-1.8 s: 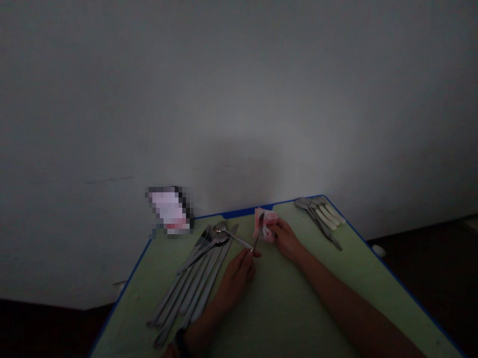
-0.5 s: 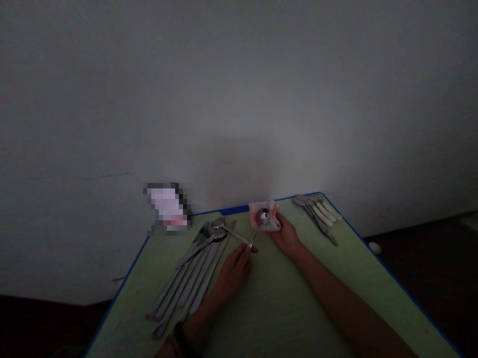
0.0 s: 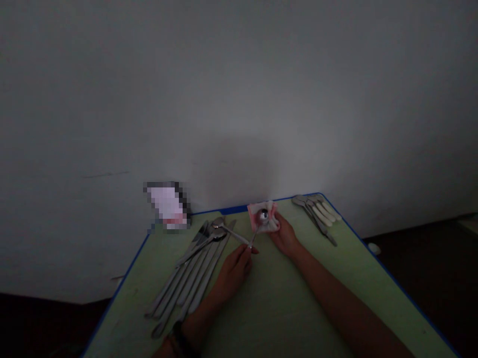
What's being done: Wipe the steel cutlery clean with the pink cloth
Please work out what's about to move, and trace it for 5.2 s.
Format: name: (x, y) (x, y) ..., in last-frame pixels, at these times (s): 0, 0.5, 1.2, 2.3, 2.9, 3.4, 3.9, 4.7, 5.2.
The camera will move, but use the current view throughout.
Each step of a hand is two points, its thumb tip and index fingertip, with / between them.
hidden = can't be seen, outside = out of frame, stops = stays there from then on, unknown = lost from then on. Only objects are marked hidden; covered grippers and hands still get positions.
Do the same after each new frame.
right hand: (272, 211)/(267, 211) (269, 214)/(264, 212) (266, 220)/(263, 213) (264, 219)/(260, 213) (264, 219)/(260, 214) (262, 224)/(261, 220) (273, 213)/(264, 216) unknown

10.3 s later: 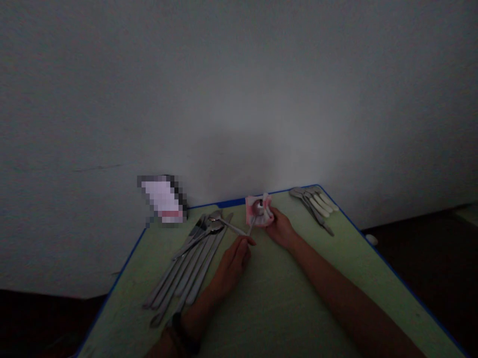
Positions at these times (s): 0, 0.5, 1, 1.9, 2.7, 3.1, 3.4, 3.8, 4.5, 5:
pink and white striped cloth: (260, 210) (258, 220) (255, 224) (251, 224) (254, 223) (255, 223) (247, 230) (256, 220) stops
round steel spoon: (250, 230) (251, 237) (250, 238) (251, 242) (251, 242) (251, 240) (245, 242) (250, 243) (252, 242) (252, 232)
left hand: (247, 242)/(255, 245) (249, 244)/(256, 254) (253, 248)/(257, 254) (257, 264)/(264, 263) (258, 264)/(264, 263) (256, 259)/(262, 259) (255, 260)/(263, 262) (257, 267)/(267, 270) (258, 261)/(265, 260) (253, 243)/(256, 256)
right hand: (266, 204)/(261, 203) (261, 220)/(261, 217) (257, 217)/(255, 216) (254, 221)/(253, 217) (255, 218)/(253, 219) (260, 211)/(253, 222) (246, 224)/(245, 233) (258, 211)/(255, 218) (261, 210)/(257, 217) (263, 210)/(258, 226)

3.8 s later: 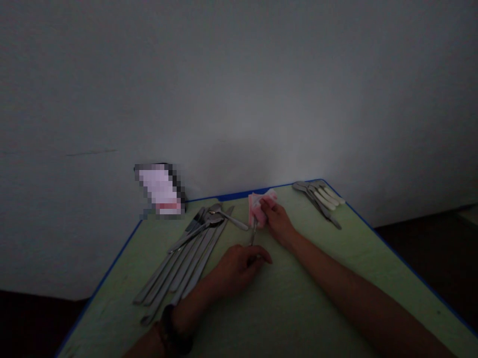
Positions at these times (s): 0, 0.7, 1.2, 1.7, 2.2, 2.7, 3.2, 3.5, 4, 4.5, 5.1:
pink and white striped cloth: (261, 207) (263, 206) (264, 207) (269, 199) (273, 189) (261, 200) (260, 227) (263, 238) (305, 203) (264, 237) (264, 237)
round steel spoon: (252, 236) (254, 234) (255, 223) (259, 220) (263, 217) (256, 221) (278, 240) (283, 247) (270, 214) (263, 217) (309, 180)
left hand: (261, 261)/(270, 265) (262, 254)/(269, 254) (256, 235)/(259, 250) (258, 237)/(256, 254) (260, 241)/(254, 259) (259, 238)/(258, 255) (240, 227)/(246, 239) (248, 234)/(252, 244) (231, 221)/(235, 238) (233, 218)/(241, 227) (251, 231)/(258, 227)
right hand: (261, 202)/(258, 210) (264, 200)/(260, 209) (267, 200)/(261, 218) (274, 191)/(265, 202) (267, 188)/(267, 192) (262, 191)/(259, 210) (260, 235)/(270, 240) (260, 244)/(277, 245) (303, 210)/(308, 215) (281, 186)/(269, 192) (308, 185)/(305, 189)

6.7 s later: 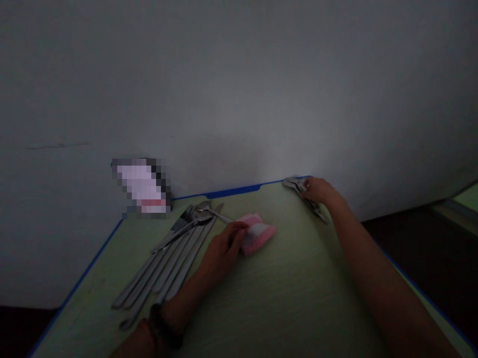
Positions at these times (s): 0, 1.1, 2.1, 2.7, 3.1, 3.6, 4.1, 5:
pink and white striped cloth: (256, 234) (256, 234) (256, 234) (239, 223) (260, 205) (251, 207) (233, 220) (253, 202)
square-tipped steel spoon: (183, 233) (183, 233) (183, 233) (183, 233) (178, 232) (187, 212) (178, 237) (214, 233)
left hand: (244, 233)/(248, 229) (187, 216)/(182, 203) (171, 219)/(156, 208) (189, 223)/(181, 221) (187, 225)/(183, 230) (200, 218)/(196, 220) (198, 224)/(188, 229) (220, 233)/(227, 226)
right hand: (304, 195)/(305, 187) (246, 214)/(249, 214) (245, 204)/(250, 205) (235, 207)/(248, 210) (268, 187)/(265, 197) (252, 193)/(258, 198) (236, 205)/(240, 208) (255, 206)/(255, 198)

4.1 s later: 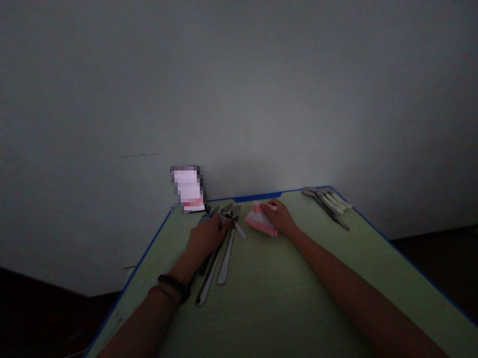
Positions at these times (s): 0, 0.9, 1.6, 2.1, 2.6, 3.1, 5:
pink and white striped cloth: (261, 219) (285, 194) (282, 184) (282, 182) (284, 188) (284, 189) hidden
square-tipped steel spoon: (220, 227) (248, 227) (258, 223) (258, 223) (257, 221) (259, 225) (264, 227)
left hand: (231, 221)/(221, 225) (251, 228)/(256, 223) (259, 231)/(264, 231) (259, 230)/(264, 231) (258, 228)/(262, 232) (260, 232)/(266, 231) (264, 237)/(266, 249)
right hand: (263, 206)/(266, 210) (280, 208)/(279, 201) (284, 205)/(281, 200) (286, 201)/(280, 200) (283, 205)/(282, 208) (278, 206)/(274, 205) unknown

